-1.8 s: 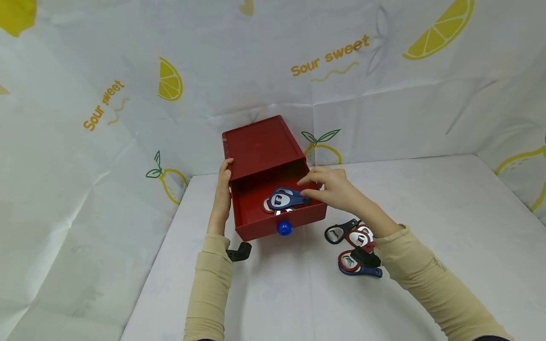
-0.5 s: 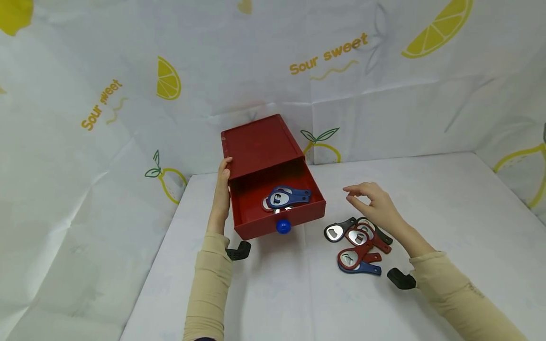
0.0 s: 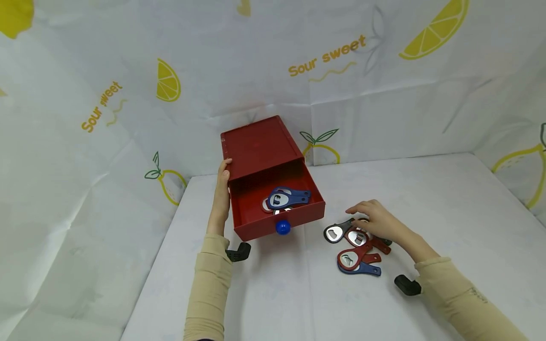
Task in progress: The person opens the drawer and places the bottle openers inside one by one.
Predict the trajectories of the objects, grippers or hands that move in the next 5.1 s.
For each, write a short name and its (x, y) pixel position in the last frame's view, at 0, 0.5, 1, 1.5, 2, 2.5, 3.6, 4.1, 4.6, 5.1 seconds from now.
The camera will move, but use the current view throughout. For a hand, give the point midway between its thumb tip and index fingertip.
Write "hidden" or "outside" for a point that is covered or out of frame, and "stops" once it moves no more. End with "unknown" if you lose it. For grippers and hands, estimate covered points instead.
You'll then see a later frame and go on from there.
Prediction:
black bottle opener: (339, 230) (339, 230) (340, 230) (343, 224) (345, 211) (343, 190) (292, 177) (284, 196) stops
right hand: (358, 219) (357, 226) (360, 230) (365, 227) (368, 217) (364, 198) (315, 183) (303, 195) (302, 195) (307, 183)

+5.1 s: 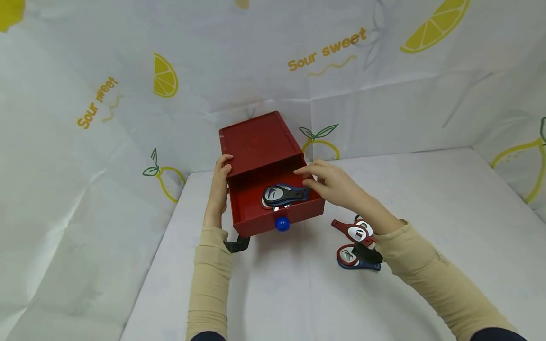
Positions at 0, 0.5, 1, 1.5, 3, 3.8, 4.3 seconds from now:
red bottle opener: (351, 230) (351, 230) (351, 230) (351, 230) (351, 228) (354, 193) (350, 187)
right hand: (307, 179) (325, 173) (350, 200) (353, 223) (361, 232) (363, 198) (360, 191)

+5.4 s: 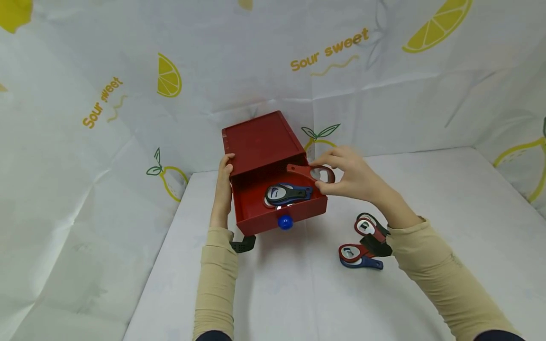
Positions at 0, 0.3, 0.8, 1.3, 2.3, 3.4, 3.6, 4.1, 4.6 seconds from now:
red bottle opener: (312, 173) (291, 183) (285, 191) (285, 205) (290, 199) (296, 201) stops
right hand: (322, 178) (302, 186) (295, 193) (297, 209) (301, 200) (300, 182) (301, 195) (301, 226) (291, 224)

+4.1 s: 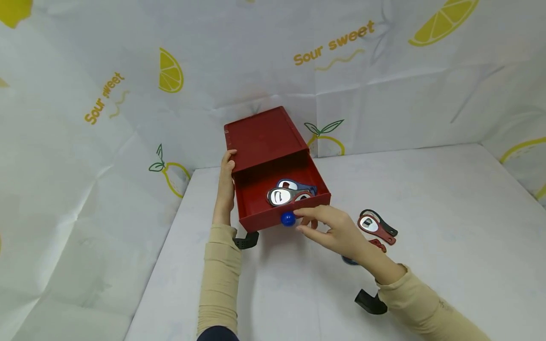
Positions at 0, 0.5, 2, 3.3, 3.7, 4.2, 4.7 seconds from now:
red top drawer with blue knob: (282, 197) (281, 194) (273, 170) stops
red middle drawer with blue knob: hidden hidden (273, 191) (282, 198) (286, 206) (290, 212) (290, 213)
right hand: (304, 224) (294, 221) (285, 176) (293, 210) (299, 222) (303, 234) (310, 237)

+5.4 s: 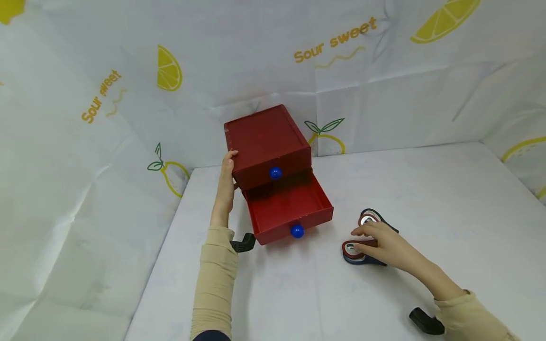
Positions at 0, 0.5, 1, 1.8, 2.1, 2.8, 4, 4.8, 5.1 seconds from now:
red bottle opener: (359, 248) (359, 247) (360, 245) (327, 204) (302, 196) (289, 201) (292, 207) stops
right hand: (361, 244) (370, 249) (371, 246) (338, 205) (312, 197) (295, 201) (339, 197) (366, 247) (370, 257)

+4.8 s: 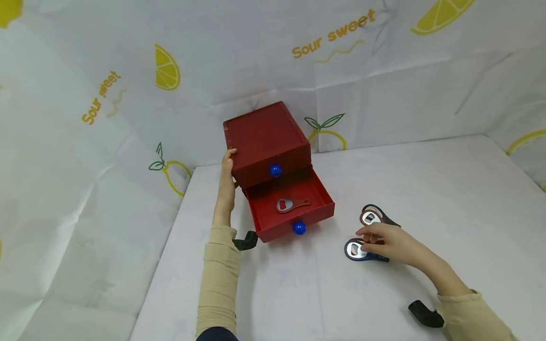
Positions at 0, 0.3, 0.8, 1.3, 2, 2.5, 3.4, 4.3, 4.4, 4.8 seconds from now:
blue bottle opener: (363, 252) (363, 252) (364, 255) (361, 235) (314, 192) (297, 197) (296, 203) stops
right hand: (367, 243) (371, 254) (376, 257) (374, 239) (326, 193) (309, 197) (306, 194) (352, 208) (359, 213) (371, 232)

